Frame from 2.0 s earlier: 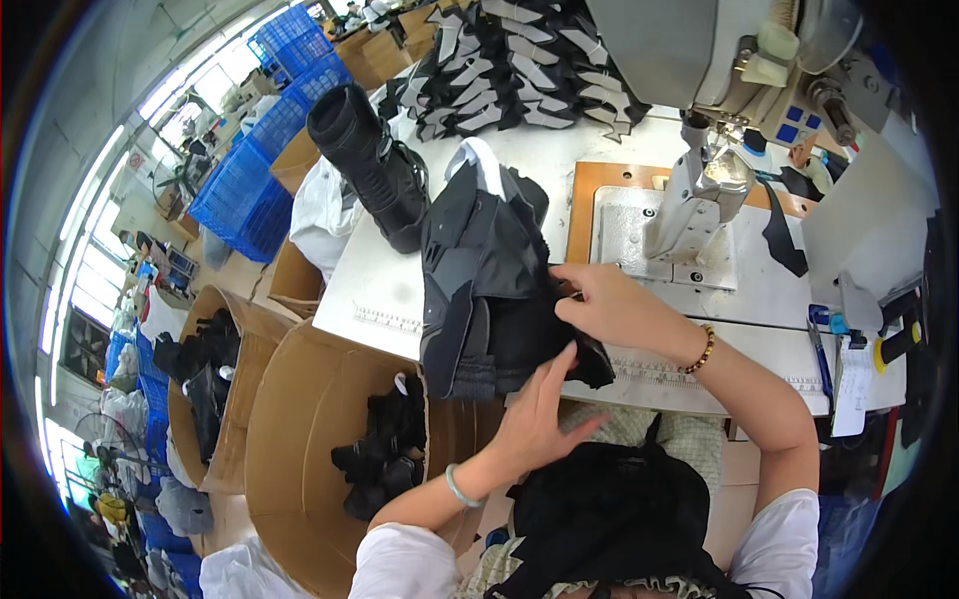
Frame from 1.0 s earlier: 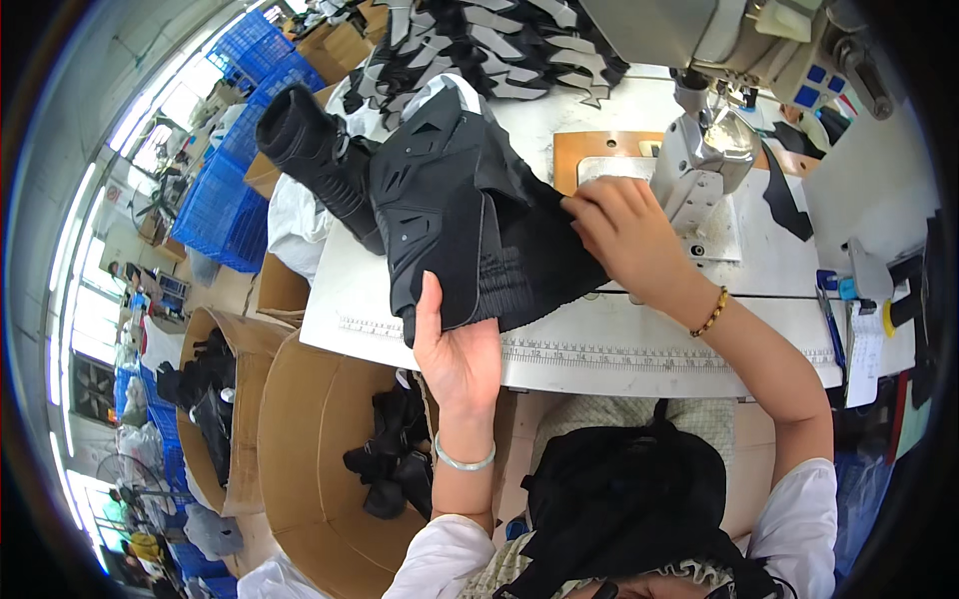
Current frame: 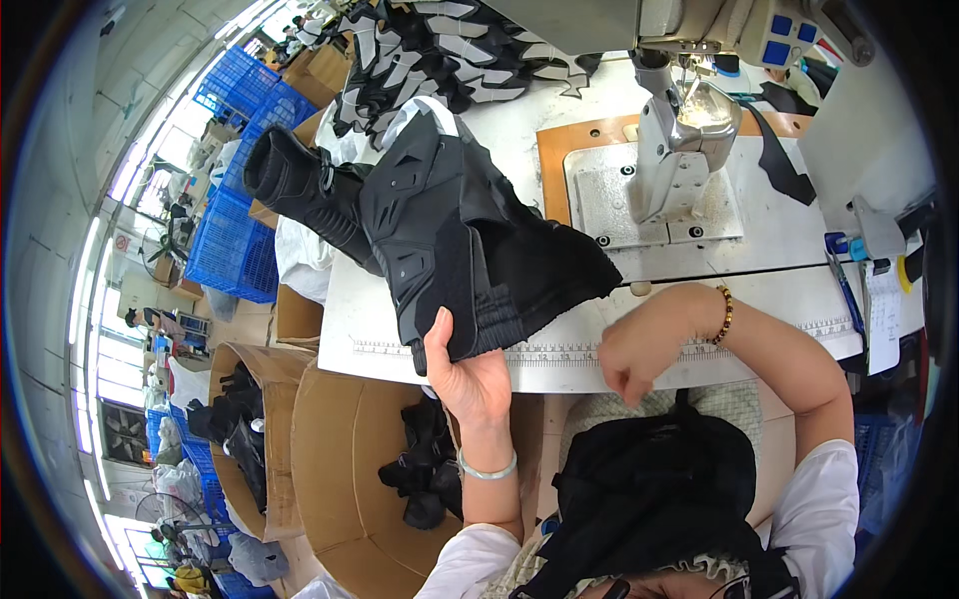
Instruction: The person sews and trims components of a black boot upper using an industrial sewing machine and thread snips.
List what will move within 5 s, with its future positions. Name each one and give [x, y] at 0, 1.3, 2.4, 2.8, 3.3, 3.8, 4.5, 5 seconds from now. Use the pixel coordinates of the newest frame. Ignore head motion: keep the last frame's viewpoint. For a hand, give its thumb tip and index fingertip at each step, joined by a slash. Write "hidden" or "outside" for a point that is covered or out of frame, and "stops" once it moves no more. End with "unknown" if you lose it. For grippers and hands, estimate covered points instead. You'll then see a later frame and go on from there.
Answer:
black boot upper: [457, 243] [478, 233] [455, 255] [443, 264] [390, 202] [498, 143] [551, 133] [588, 150]
left hand: [438, 317]/[438, 287] [533, 287]/[509, 268] [460, 343]/[460, 310] [477, 369]/[479, 322] [510, 283]/[473, 257] [496, 156]/[507, 126] [533, 113]/[545, 91] [595, 164]/[598, 132]
right hand: [629, 409]/[642, 393] [594, 239]/[607, 209] [537, 323]/[537, 293] [474, 255]/[486, 276] [477, 168]/[469, 188] [697, 93]/[691, 99] [696, 119]/[691, 113] [725, 146]/[727, 152]

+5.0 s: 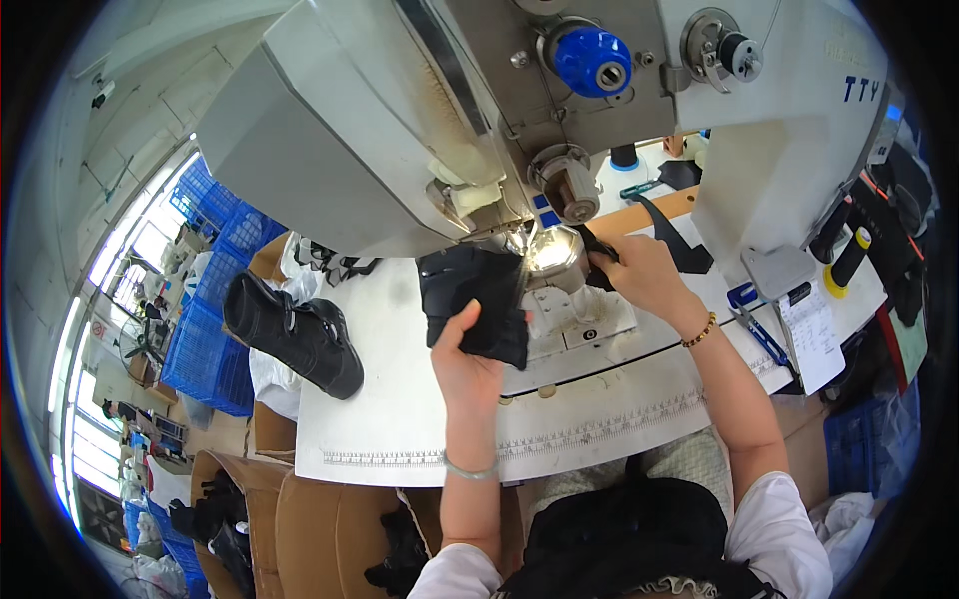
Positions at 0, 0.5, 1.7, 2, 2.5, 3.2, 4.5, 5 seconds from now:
black boot upper: [474, 292] [478, 298] [482, 302] [492, 306] [496, 298] [497, 312] [477, 326] [475, 327]
left hand: [473, 307]/[477, 278] [480, 319]/[486, 293] [486, 333]/[495, 307] [503, 344]/[513, 316] [517, 387]/[525, 326] [497, 357]/[518, 296] [541, 363]/[537, 301] [542, 369]/[542, 295]
right hand: [599, 254]/[604, 257] [577, 235]/[573, 198] [572, 241]/[550, 217] [579, 242]/[555, 222] [558, 318]/[553, 315] [537, 308]/[550, 323] [557, 313]/[556, 316] [559, 306]/[548, 305]

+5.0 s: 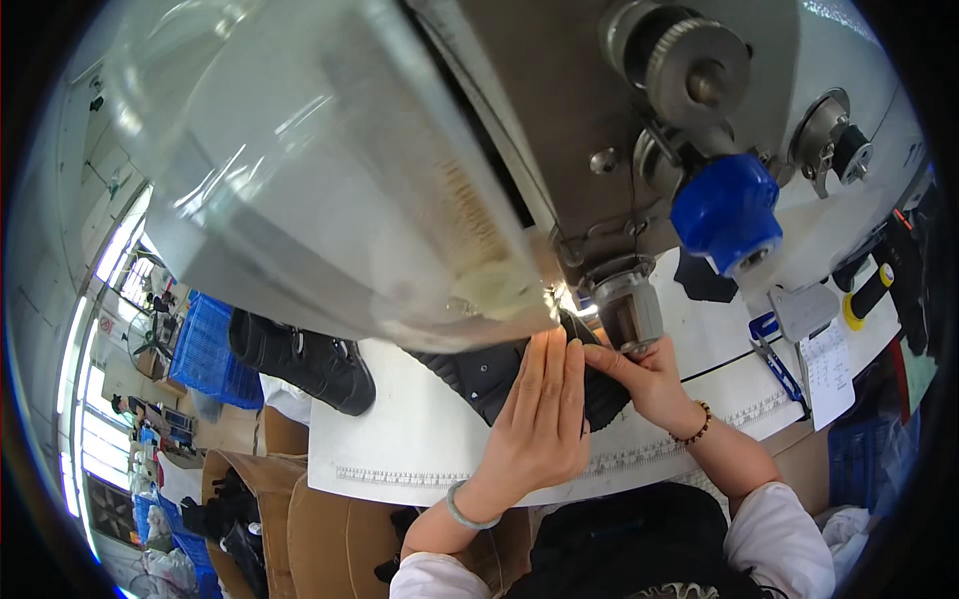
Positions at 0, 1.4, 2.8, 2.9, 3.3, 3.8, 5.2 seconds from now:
black boot upper: [498, 374] [492, 362] [485, 341] [485, 338] [481, 337] [505, 336] [505, 331]
left hand: [565, 416]/[570, 346] [551, 423]/[563, 349] [524, 394]/[546, 344] [521, 397]/[542, 345] [515, 391]/[540, 344] [490, 382]/[508, 338] [467, 370]/[491, 354]
right hand: [587, 354]/[574, 352] [575, 366]/[566, 362] [538, 400]/[534, 348] [537, 408]/[530, 356] [520, 412]/[513, 347] [527, 411]/[522, 385] [529, 406]/[542, 392]

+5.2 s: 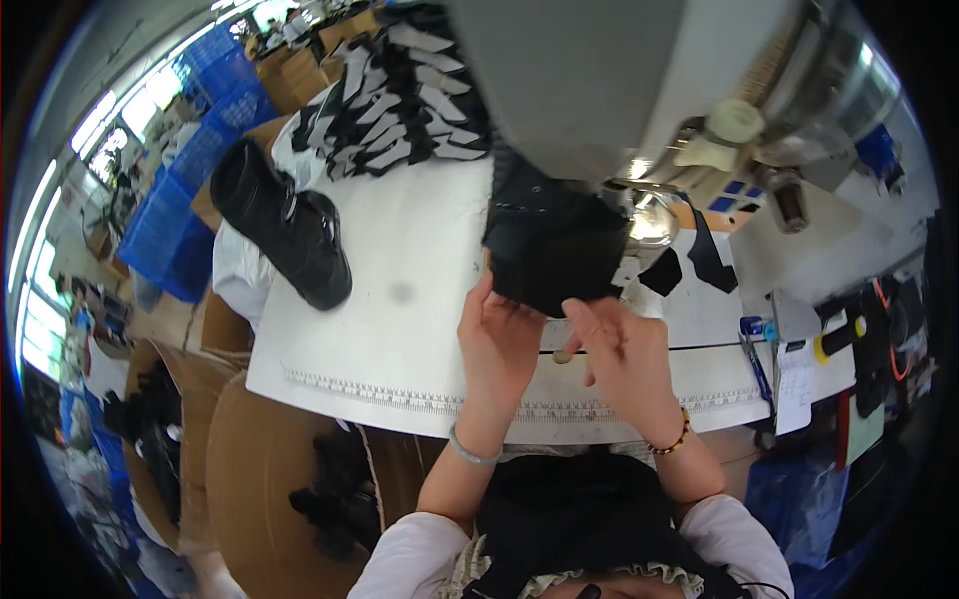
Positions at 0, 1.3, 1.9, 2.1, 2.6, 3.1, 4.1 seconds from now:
black boot upper: [551, 240] [546, 181] [542, 224] [550, 244] [537, 248] [543, 242] [555, 253]
left hand: [490, 274]/[520, 263] [503, 287]/[532, 260] [527, 265]/[523, 242] [520, 270]/[518, 255] [508, 279]/[507, 267] [540, 274]/[549, 253] [571, 282]/[587, 269]
right hand: [568, 321]/[577, 311] [621, 291]/[603, 296] [580, 306]/[575, 323] [615, 304]/[611, 305] [579, 305]/[572, 308] [579, 287]/[581, 310] [603, 283]/[603, 303]

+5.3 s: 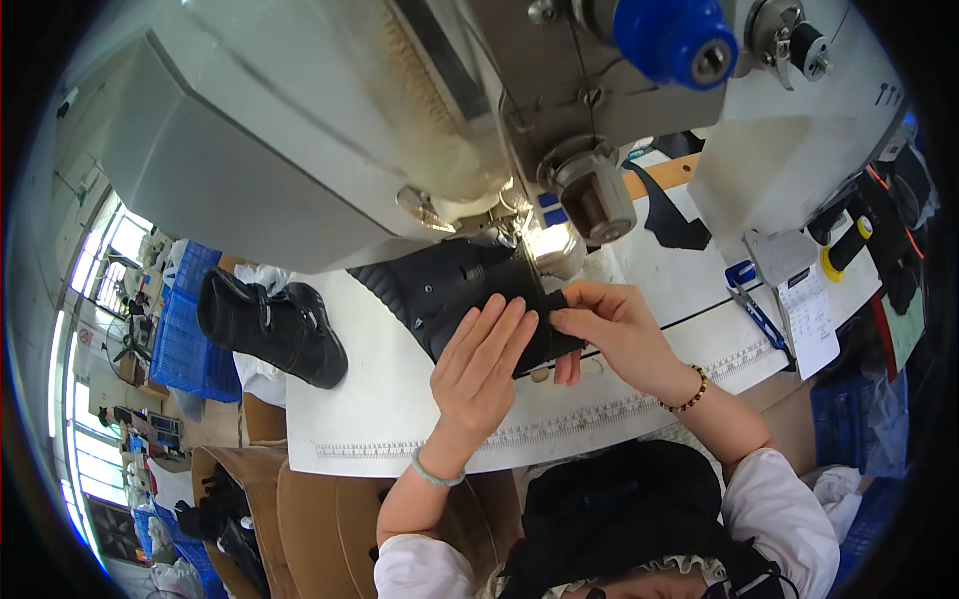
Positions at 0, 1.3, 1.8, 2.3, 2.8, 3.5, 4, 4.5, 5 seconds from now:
black boot upper: [457, 297] [456, 286] [459, 283] [459, 281] [458, 283] [451, 281] [478, 276] [458, 273] [457, 288]
blue-handled thread snips: [763, 323] [763, 323] [763, 323] [763, 323] [763, 323] [763, 300] [574, 275] [553, 261] [658, 232]
left hand: [500, 342]/[525, 313] [500, 324]/[521, 289] [528, 326]/[530, 304] [527, 323]/[528, 303] [534, 322]/[529, 303] [514, 300]/[506, 281] [488, 284]/[480, 266] [502, 283]/[490, 265] [544, 304]/[537, 286]
right hand: [557, 318]/[555, 329] [559, 288]/[543, 291] [578, 266]/[559, 286] [580, 294]/[549, 260] [579, 285]/[551, 261] [759, 315]/[762, 307] [595, 299]/[587, 263] [569, 285]/[577, 261] [662, 250]/[667, 219]

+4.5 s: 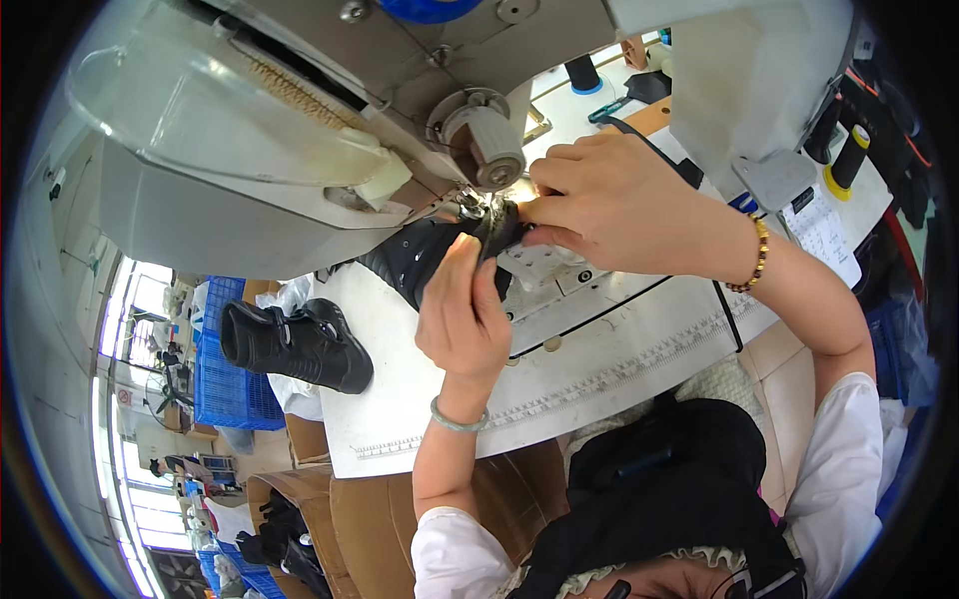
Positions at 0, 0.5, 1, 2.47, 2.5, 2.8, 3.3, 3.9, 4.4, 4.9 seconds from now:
black boot upper: [437, 258] [444, 273] [444, 268] [432, 265] [434, 264] [436, 260] [429, 257] [422, 261] [381, 296] [434, 297]
blue-handled thread snips: [521, 228] [603, 180] [553, 309] [534, 301] [534, 305] [539, 285] [538, 291] [550, 271] [591, 252] [500, 295]
left hand: [483, 259]/[466, 244] [532, 272]/[517, 256] [515, 279]/[510, 263] [488, 264]/[490, 247] [488, 263]/[489, 246] [489, 260]/[492, 240] [482, 263]/[486, 237] [469, 264]/[479, 237] [482, 272]/[481, 242] [479, 258]/[470, 223]
right hand: [547, 248]/[552, 223] [636, 195]/[634, 162] [566, 256]/[542, 247] [567, 262]/[519, 233] [567, 265]/[519, 236] [573, 256]/[529, 226] [561, 258]/[525, 229] [566, 243]/[536, 221] [576, 217]/[559, 212] [498, 302]/[505, 288]

